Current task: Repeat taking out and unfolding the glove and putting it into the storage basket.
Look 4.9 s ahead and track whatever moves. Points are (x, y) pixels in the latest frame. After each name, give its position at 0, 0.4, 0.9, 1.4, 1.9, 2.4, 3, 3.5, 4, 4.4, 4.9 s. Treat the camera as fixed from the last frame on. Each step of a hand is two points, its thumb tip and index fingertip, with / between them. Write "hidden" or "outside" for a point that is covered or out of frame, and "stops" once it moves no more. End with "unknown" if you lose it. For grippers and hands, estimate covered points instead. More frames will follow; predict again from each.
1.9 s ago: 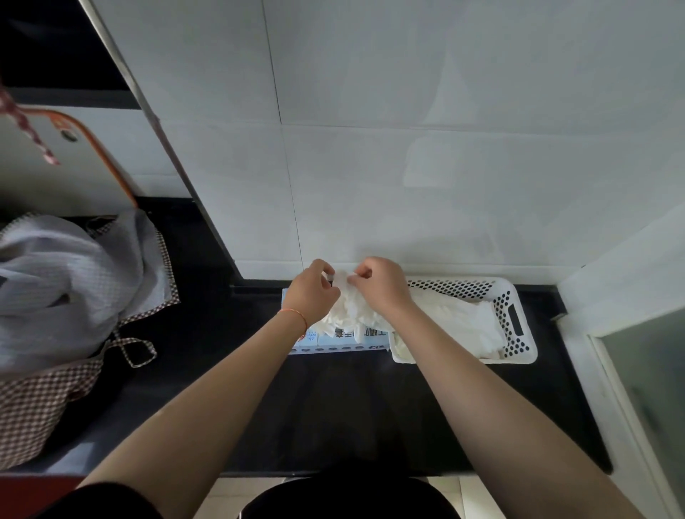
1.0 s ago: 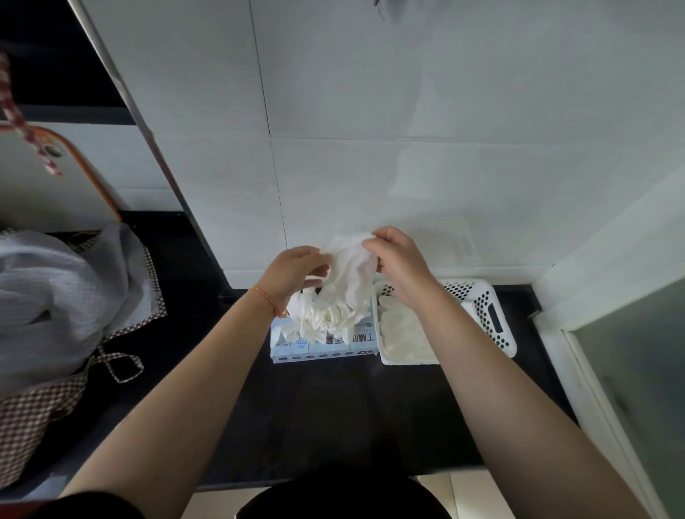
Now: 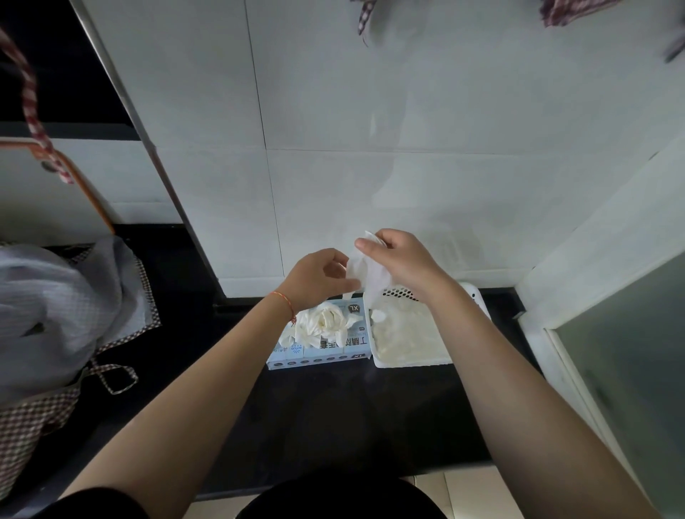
white disposable glove: (370, 274) (355, 274) (375, 305) (385, 315) (419, 321) (435, 325) (433, 326) (425, 320) stops
left hand: (357, 282)/(349, 270) (335, 258)/(326, 271) (363, 310)/(371, 314) (364, 308)/(359, 313) (397, 297)/(394, 288) (420, 321)/(414, 309) (403, 357)/(403, 304) (388, 284)/(386, 288) (307, 310)/(310, 315) (307, 275)/(306, 278) (304, 292)/(302, 295)
right hand: (357, 240)/(382, 252) (382, 234)/(381, 243) (391, 254)/(388, 257) (418, 296)/(421, 293) (446, 314)/(435, 314) (454, 328)/(439, 314) (463, 324)/(452, 308) (419, 290)/(415, 293) (346, 314)/(346, 318) (332, 295)/(332, 286) (336, 280)/(334, 283)

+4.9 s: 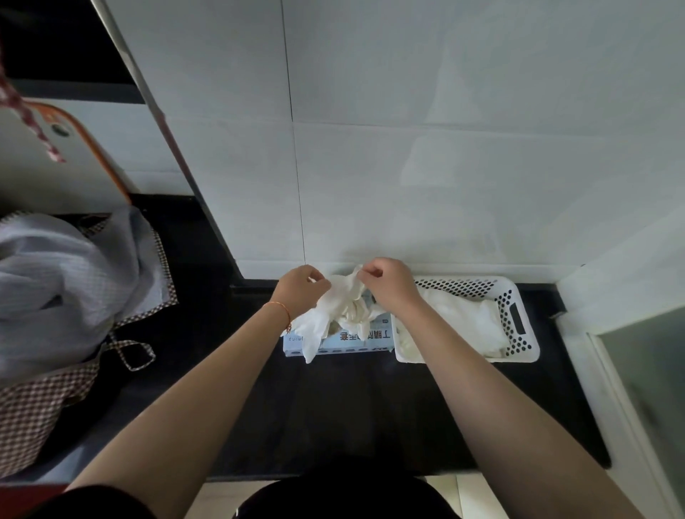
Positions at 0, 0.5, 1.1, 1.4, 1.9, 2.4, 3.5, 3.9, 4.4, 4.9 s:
white disposable glove: (332, 302) (366, 278) (357, 294) (375, 291) (388, 287) (411, 303) (478, 317) (476, 321) (472, 323) (459, 324)
left hand: (326, 282)/(323, 284) (319, 296)/(326, 293) (350, 265)/(356, 268) (379, 280)/(368, 283) (376, 271)/(376, 278) (364, 293)/(382, 298) (463, 341)/(442, 337) (445, 342)/(434, 335) (450, 353)/(438, 299) (405, 274)/(407, 277)
right hand: (362, 271)/(360, 274) (375, 238)/(374, 242) (385, 258)/(376, 251) (382, 251)/(376, 242) (422, 231)/(422, 236) (439, 282)/(438, 273) (492, 315)/(475, 299) (496, 316)/(478, 301) (496, 325)/(484, 305) (440, 294)/(436, 295)

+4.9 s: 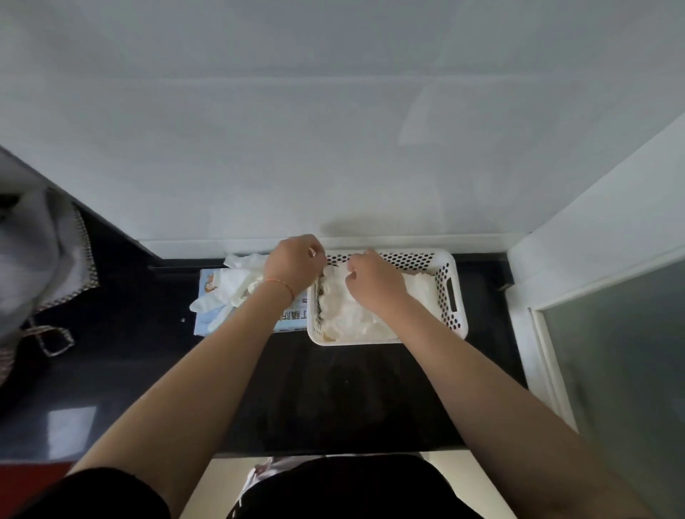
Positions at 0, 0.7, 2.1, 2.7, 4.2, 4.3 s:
white disposable glove: (233, 280) (251, 276) (264, 248) (272, 252) (388, 302) (388, 303)
left hand: (317, 251)/(321, 254) (209, 266)/(215, 272) (233, 252)/(224, 247) (215, 247)/(230, 251) (383, 326)/(380, 274) (383, 332)/(377, 276)
right hand: (357, 271)/(355, 272) (292, 279)/(287, 280) (244, 201)/(241, 206) (278, 190)/(277, 190) (437, 303)/(422, 279) (431, 305)/(423, 284)

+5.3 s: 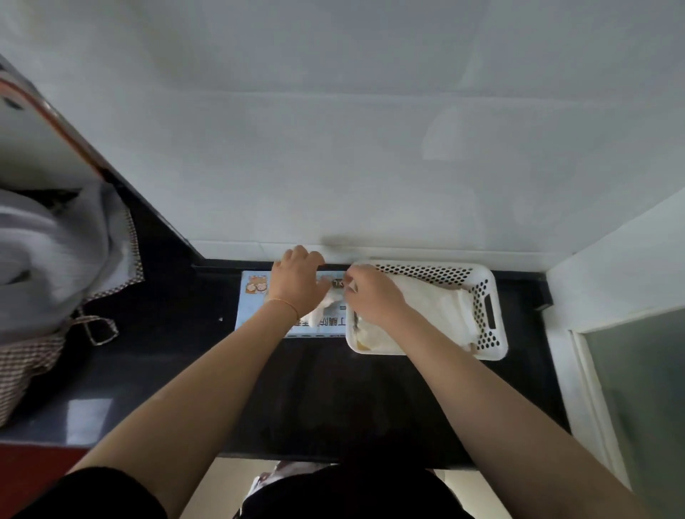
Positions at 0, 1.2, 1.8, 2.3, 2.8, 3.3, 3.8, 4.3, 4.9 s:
white disposable glove: hidden (271, 297) (275, 270) (248, 266) (236, 305) (257, 283) (336, 290) (406, 315) (434, 315)
left hand: (323, 276)/(320, 261) (288, 324)/(283, 276) (275, 258)/(279, 269) (268, 228)/(270, 244) (271, 240)/(262, 262) (278, 277)/(274, 279) (311, 276)/(319, 279) (385, 274)/(394, 279) (421, 340)/(417, 290)
right hand: (349, 285)/(348, 284) (285, 282)/(285, 282) (300, 241)/(296, 237) (293, 237)/(293, 245) (250, 234)/(263, 240) (298, 233)/(295, 230) (395, 268)/(402, 249) (460, 320)/(441, 295) (470, 313)/(454, 287)

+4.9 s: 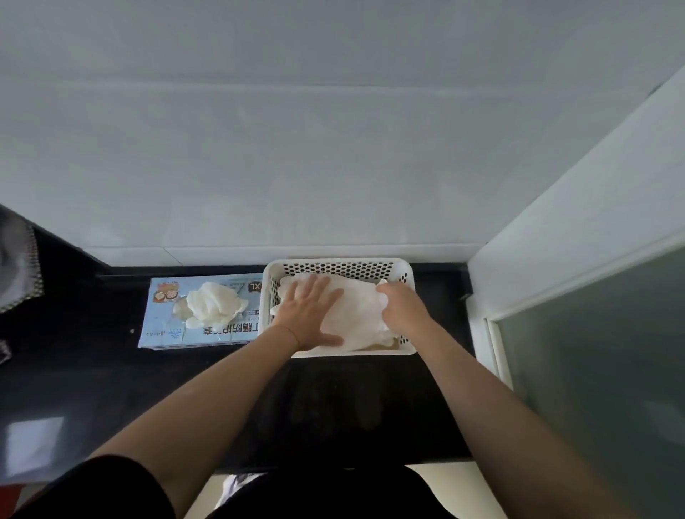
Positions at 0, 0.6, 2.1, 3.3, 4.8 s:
white disposable glove: hidden hidden (57, 305) (41, 363) (340, 316)
left hand: (342, 339)/(340, 288) (219, 286)/(207, 268) (183, 303)/(180, 272) (192, 279)/(184, 258) (330, 286)/(334, 271)
right hand: (391, 307)/(377, 282) (284, 288)/(283, 292) (185, 229)/(179, 229) (173, 272)/(190, 265) (383, 304)/(370, 298)

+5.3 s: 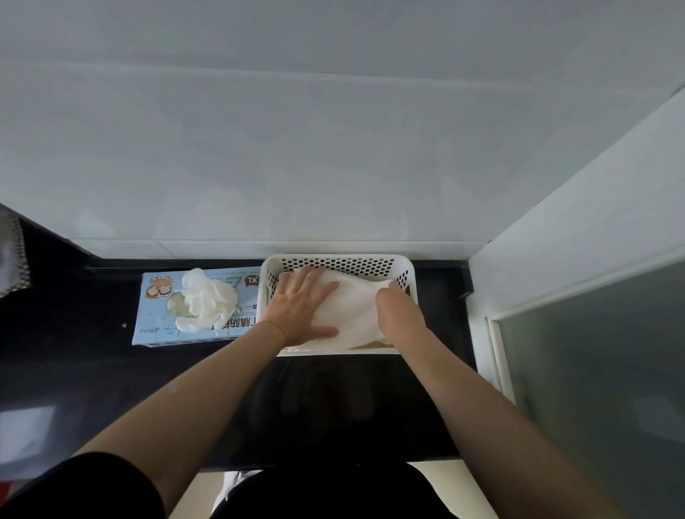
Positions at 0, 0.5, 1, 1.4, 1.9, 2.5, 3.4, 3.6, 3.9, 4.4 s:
white disposable glove: (348, 310) (285, 318) (285, 318) (285, 318) hidden hidden hidden hidden hidden hidden
white disposable glove: (208, 296) (208, 296) (204, 295) (198, 254) (187, 262) (202, 279) (206, 266) (201, 267) (235, 270) (285, 311)
left hand: (336, 330)/(335, 280) (268, 268)/(261, 278) (180, 263)/(176, 270) (162, 226)/(172, 222) (157, 243)/(157, 246) (160, 258)/(166, 256) (165, 242)/(166, 261) (162, 238)/(150, 257) (202, 288)/(203, 293) (256, 300)/(235, 302)
right hand: (390, 309)/(383, 302) (314, 274)/(315, 277) (197, 278)/(196, 282) (184, 230)/(190, 233) (145, 239)/(192, 216) (155, 236)/(182, 253) (168, 236)/(209, 221) (208, 244)/(223, 242) (250, 209)/(249, 217) (327, 287)/(326, 285)

